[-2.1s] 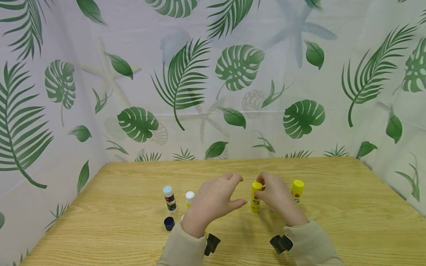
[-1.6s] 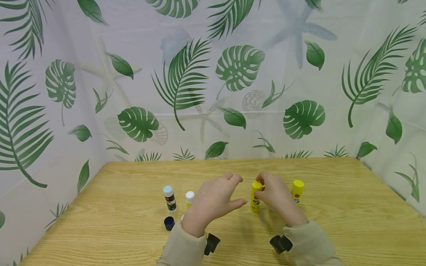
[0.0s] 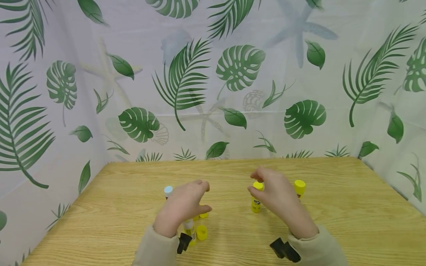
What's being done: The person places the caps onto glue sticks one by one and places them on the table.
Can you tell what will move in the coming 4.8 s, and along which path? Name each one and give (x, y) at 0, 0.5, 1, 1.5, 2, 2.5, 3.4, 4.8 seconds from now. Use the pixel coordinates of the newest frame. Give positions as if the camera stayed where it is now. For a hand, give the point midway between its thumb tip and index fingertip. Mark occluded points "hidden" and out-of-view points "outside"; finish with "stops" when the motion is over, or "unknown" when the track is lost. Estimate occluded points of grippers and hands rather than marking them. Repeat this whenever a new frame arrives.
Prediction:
yellow glue stick: (190, 231) (190, 231) (191, 232) (192, 231) (201, 225) (207, 224) (211, 199) (210, 194)
yellow glue stick cap: (202, 233) (202, 233) (202, 233) (202, 233) (212, 229) (217, 229) (218, 229) (216, 226)
left hand: (217, 197) (208, 216) (204, 221) (201, 218) (209, 211) (213, 214) (218, 196) (219, 190)
right hand: (253, 179) (252, 181) (251, 182) (251, 183) (250, 183) (249, 184) (240, 193) (220, 221)

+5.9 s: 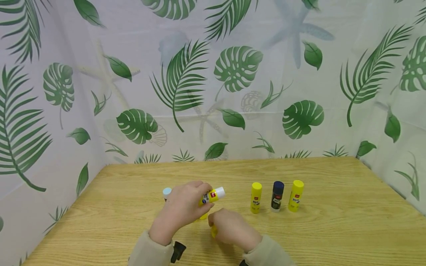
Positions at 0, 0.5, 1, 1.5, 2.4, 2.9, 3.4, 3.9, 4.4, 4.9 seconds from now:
yellow glue stick cap: (214, 231) (226, 212) (231, 196) (229, 190) (228, 193) (230, 191) (234, 191) (234, 191) (232, 194) (228, 194)
right hand: (220, 224) (229, 206) (235, 192) (234, 187) (234, 190) (233, 187) (236, 188) (235, 188) (235, 191) (233, 191)

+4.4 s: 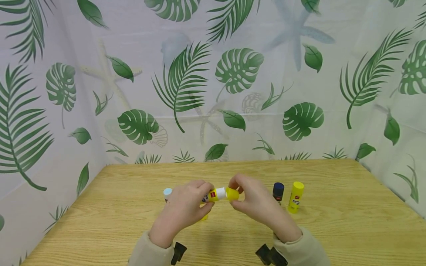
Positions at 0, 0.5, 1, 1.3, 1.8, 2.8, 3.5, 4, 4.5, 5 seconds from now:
yellow glue stick: (212, 196) (213, 197) (213, 196) (214, 194) (215, 194) (237, 196) (238, 203) (236, 203) stops
yellow glue stick cap: (232, 194) (229, 194) (226, 191) (227, 190) (227, 189) (243, 183) (238, 191) stops
left hand: (220, 193) (221, 194) (224, 192) (224, 191) (225, 190) (222, 191) (221, 192) (220, 192) (213, 187) (204, 191)
right hand: (235, 192) (234, 192) (232, 188) (232, 185) (233, 184) (241, 179) (239, 187) (239, 187) (239, 186) (238, 183)

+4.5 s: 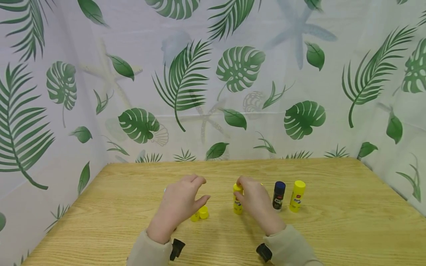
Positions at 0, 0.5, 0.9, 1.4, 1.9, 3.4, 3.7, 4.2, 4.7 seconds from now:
yellow glue stick: (194, 216) (194, 216) (194, 209) (195, 213) (197, 217) (193, 193) (188, 179) (188, 178) (192, 178)
left hand: (214, 186) (205, 190) (202, 192) (203, 197) (204, 201) (202, 189) (199, 178) (200, 175) (203, 174)
right hand: (240, 185) (239, 182) (238, 183) (237, 185) (236, 186) (234, 187) (232, 183) (223, 175) (213, 190)

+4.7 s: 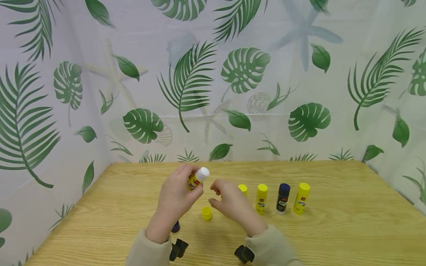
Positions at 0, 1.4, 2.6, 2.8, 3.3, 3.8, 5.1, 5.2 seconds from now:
yellow glue stick: (197, 179) (201, 184) (203, 186) (203, 186) (205, 185) (210, 190) (212, 193) (212, 193)
yellow glue stick cap: (207, 214) (207, 217) (214, 214) (218, 205) (234, 195) (233, 195) (228, 190) (228, 190)
left hand: (208, 175) (212, 179) (213, 184) (214, 184) (215, 183) (220, 186) (223, 191) (223, 190)
right hand: (217, 191) (213, 213) (219, 207) (222, 200) (236, 190) (234, 191) (232, 187) (232, 187)

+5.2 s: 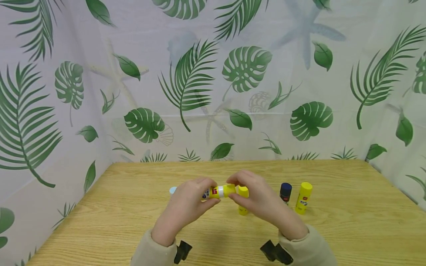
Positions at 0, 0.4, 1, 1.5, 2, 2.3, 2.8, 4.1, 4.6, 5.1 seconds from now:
yellow glue stick: (213, 193) (213, 193) (214, 192) (214, 191) (214, 190) (215, 190) (217, 190) (219, 185) (218, 202) (219, 205)
yellow glue stick cap: (229, 190) (228, 190) (227, 189) (226, 188) (227, 187) (227, 187) (228, 185) (224, 180) (219, 188) (219, 190)
left hand: (224, 190) (226, 190) (227, 189) (227, 186) (228, 187) (229, 186) (230, 185) (230, 181) (226, 187) (226, 189)
right hand: (233, 186) (233, 186) (233, 187) (234, 185) (235, 184) (236, 183) (236, 180) (243, 171) (242, 173) (241, 175)

